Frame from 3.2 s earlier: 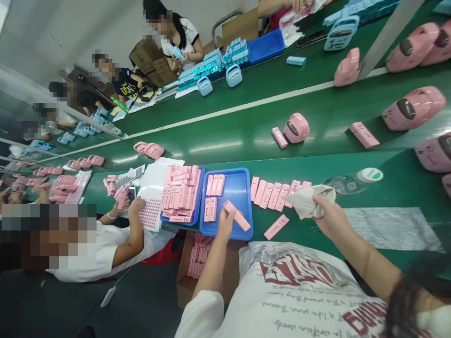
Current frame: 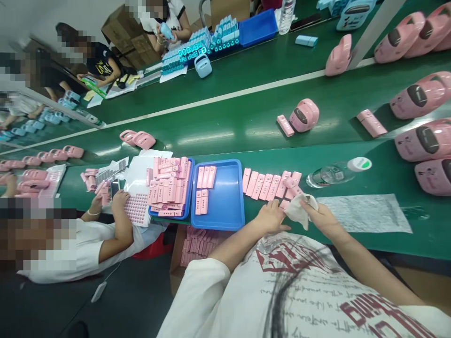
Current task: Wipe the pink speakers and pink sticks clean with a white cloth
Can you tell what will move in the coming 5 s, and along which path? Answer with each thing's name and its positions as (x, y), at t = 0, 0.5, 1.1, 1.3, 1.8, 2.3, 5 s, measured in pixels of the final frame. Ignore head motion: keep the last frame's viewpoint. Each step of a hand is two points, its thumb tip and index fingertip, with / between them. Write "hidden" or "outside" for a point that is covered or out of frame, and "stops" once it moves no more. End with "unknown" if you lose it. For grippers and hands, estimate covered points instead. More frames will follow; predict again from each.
white cloth: (299, 209) (302, 209) (313, 192) (318, 202) (288, 241) (322, 191) (298, 201)
pink stick: (283, 207) (284, 217) stops
pink stick: (204, 202) (206, 199) (261, 208) (292, 217) (288, 195) (290, 204) (280, 216)
left hand: (289, 226)/(284, 212) (213, 201)/(206, 196) (248, 188)/(262, 191) (258, 185)/(291, 194) (248, 184)/(284, 190) (276, 186)/(292, 191) (266, 191)/(290, 207)
right hand: (298, 203)/(298, 208) (302, 201)/(302, 208) (327, 183)/(317, 177) (306, 209)/(290, 192) (299, 236)/(276, 228) (319, 192)/(303, 174) (293, 214)/(279, 198)

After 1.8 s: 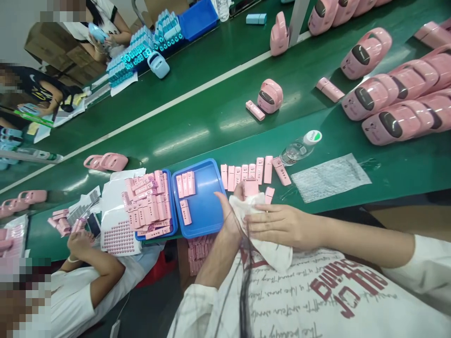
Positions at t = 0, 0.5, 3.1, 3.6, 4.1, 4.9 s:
white cloth: (262, 235) (282, 176) (264, 192) (282, 181) (277, 187) (245, 198)
pink stick: (251, 191) (254, 198) (252, 210) (236, 177) hidden hidden
pink stick: (191, 183) (191, 183) (191, 183) (191, 183) (192, 182) (216, 193)
left hand: (216, 188)/(253, 182) (244, 182)/(260, 181) (238, 187)/(263, 196) (245, 185)/(239, 172) (198, 178)/(200, 177) (216, 180)/(245, 175)
right hand: (270, 226)/(250, 225) (279, 178)/(263, 164) (262, 206)/(247, 194) (283, 176)/(282, 175) (278, 182)/(278, 180) (249, 206)/(234, 198)

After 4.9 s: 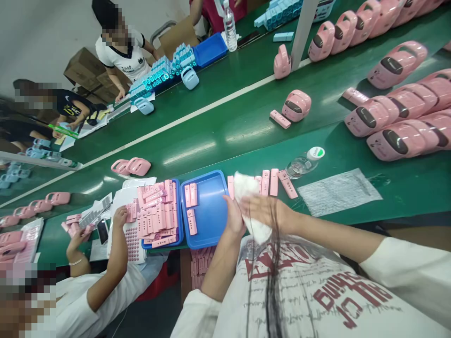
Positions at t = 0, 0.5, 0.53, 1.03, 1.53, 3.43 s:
white cloth: (252, 208) (260, 188) (257, 194) (286, 176) (260, 207) (273, 102)
pink stick: (220, 203) (251, 218) (254, 220) (250, 199) hidden (198, 192)
pink speaker with handle: (297, 105) (297, 105) (297, 105) (297, 105) (297, 105) (266, 110)
right hand: (257, 217)/(242, 208) (259, 221)/(245, 207) (259, 224)/(245, 211) (293, 171)/(282, 165) (265, 215)/(248, 202) (262, 91)/(265, 93)

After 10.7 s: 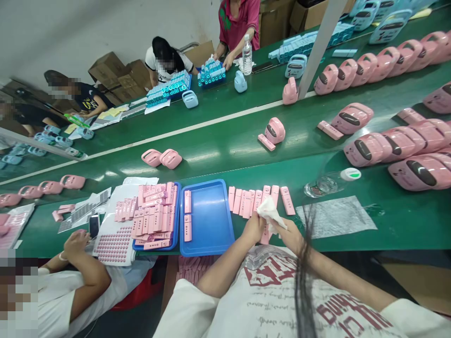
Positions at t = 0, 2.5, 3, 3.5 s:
white cloth: (270, 211) hidden (331, 179) (274, 211)
pink speaker with handle: (171, 159) (199, 227) (230, 253) (252, 249)
left hand: (264, 215)/(262, 216) (197, 197)/(218, 187) (234, 203)/(226, 198) (247, 198)/(235, 191)

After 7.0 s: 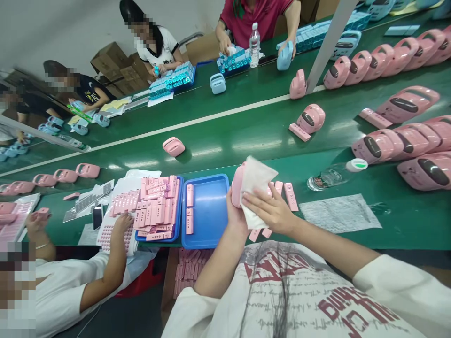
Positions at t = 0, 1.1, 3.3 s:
white cloth: (256, 188) (289, 188) hidden
pink stick: (291, 197) (281, 166) (255, 143)
pink speaker with handle: (241, 186) (237, 135) (245, 137)
left hand: (237, 189)/(252, 190) (243, 146)/(231, 140) unknown
right hand: (257, 211)/(241, 203) (277, 170)/(281, 169) unknown

